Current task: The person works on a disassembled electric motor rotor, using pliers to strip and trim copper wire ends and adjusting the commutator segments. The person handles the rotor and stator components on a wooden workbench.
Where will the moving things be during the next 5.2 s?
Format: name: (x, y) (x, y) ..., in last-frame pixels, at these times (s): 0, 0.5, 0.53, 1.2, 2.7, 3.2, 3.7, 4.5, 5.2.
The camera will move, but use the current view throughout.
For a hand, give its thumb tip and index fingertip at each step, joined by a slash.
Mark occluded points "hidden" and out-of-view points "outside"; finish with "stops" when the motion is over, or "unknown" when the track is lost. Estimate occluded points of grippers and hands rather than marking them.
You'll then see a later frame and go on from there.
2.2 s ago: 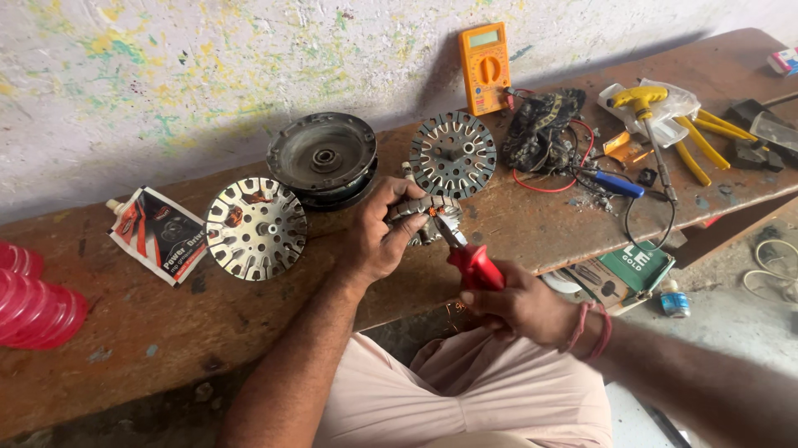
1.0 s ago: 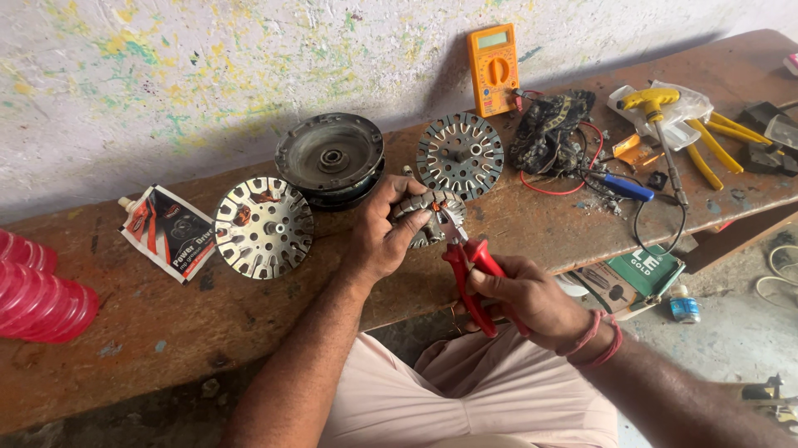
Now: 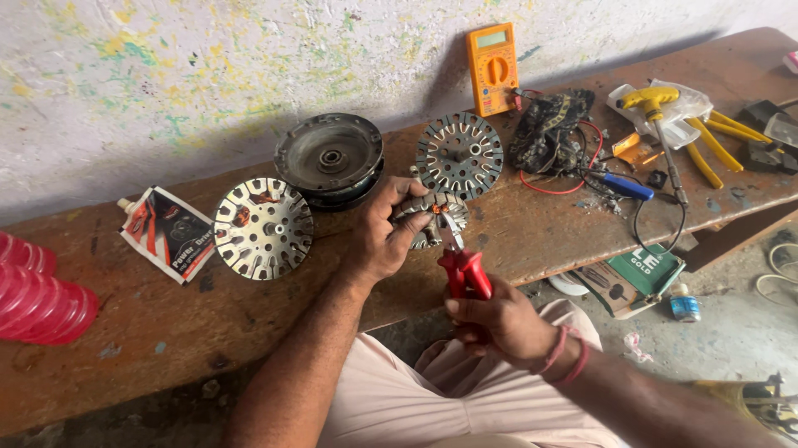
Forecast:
red-handled cutting pliers: (464, 269) (482, 232) (480, 230) (465, 239) (464, 243) (456, 247) (457, 249) (532, 229) (555, 217)
left hand: (427, 214)/(422, 195) (417, 203)/(411, 184) (417, 202)/(410, 183) (415, 196)/(418, 171) (413, 197)/(416, 173) (414, 196)/(417, 174) (413, 197)/(416, 174) (418, 197)/(412, 175) (422, 211)/(426, 190)
right hand: (452, 304)/(456, 301) (477, 257)/(497, 225) (475, 255)/(499, 230) (469, 245)/(459, 256) (470, 243)/(454, 255) (455, 257)/(447, 258) (445, 275)/(452, 265) (524, 251)/(527, 244) (455, 227)/(456, 193)

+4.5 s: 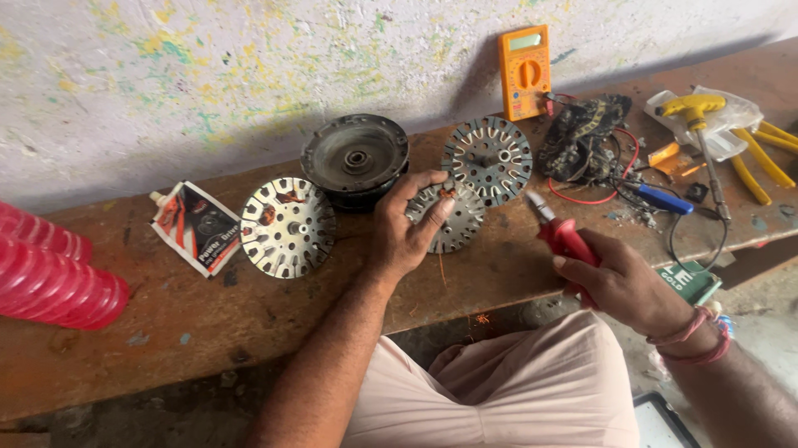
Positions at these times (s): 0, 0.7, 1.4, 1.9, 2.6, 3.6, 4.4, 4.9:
red-handled cutting pliers: (564, 240) (589, 229) stops
small slotted motor core with shaft and copper winding: (445, 217) (465, 223) (461, 221) (459, 224) (458, 254) (466, 242) stops
left hand: (447, 202)/(442, 179) (452, 216)/(457, 195) (455, 219)/(459, 194) (453, 222)/(452, 200) (459, 271)/(460, 240) (469, 259)/(462, 260) (469, 260)/(464, 243) (470, 261)/(467, 253)
right hand: (555, 263)/(557, 255) (484, 235)/(488, 200) (477, 234)/(482, 220) (474, 243)/(474, 223) (490, 247)/(476, 225) (495, 243)/(483, 220) (488, 244)/(481, 221) (495, 242)/(484, 221)

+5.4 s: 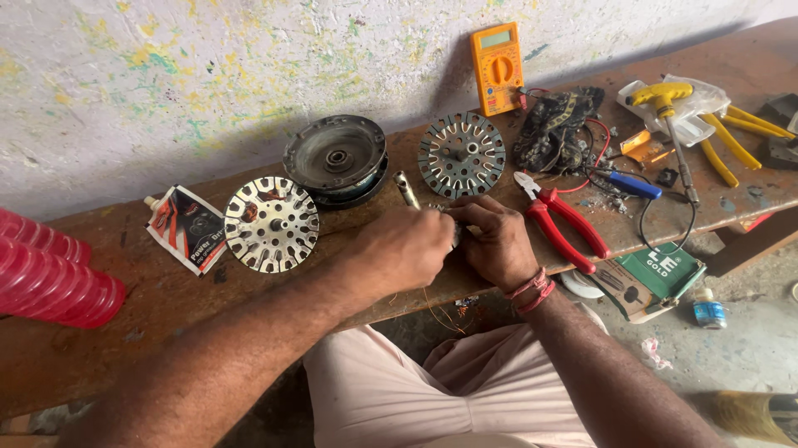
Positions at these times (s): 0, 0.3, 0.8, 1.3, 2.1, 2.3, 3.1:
red-handled cutting pliers: (556, 217) (556, 217) (545, 210) (544, 245) (505, 222) (500, 224) (516, 264)
left hand: (436, 243)/(427, 243) (415, 221)/(394, 209) (444, 221)/(429, 211) (440, 212)/(424, 213) (436, 225)/(422, 223) (437, 224)/(422, 222) (438, 221)/(430, 218)
right hand: (464, 232)/(450, 210) (481, 234)/(474, 203) (541, 243)/(558, 198) (540, 283)/(528, 267) (542, 234)/(499, 219) (533, 232)/(492, 212) (503, 290)/(511, 297)

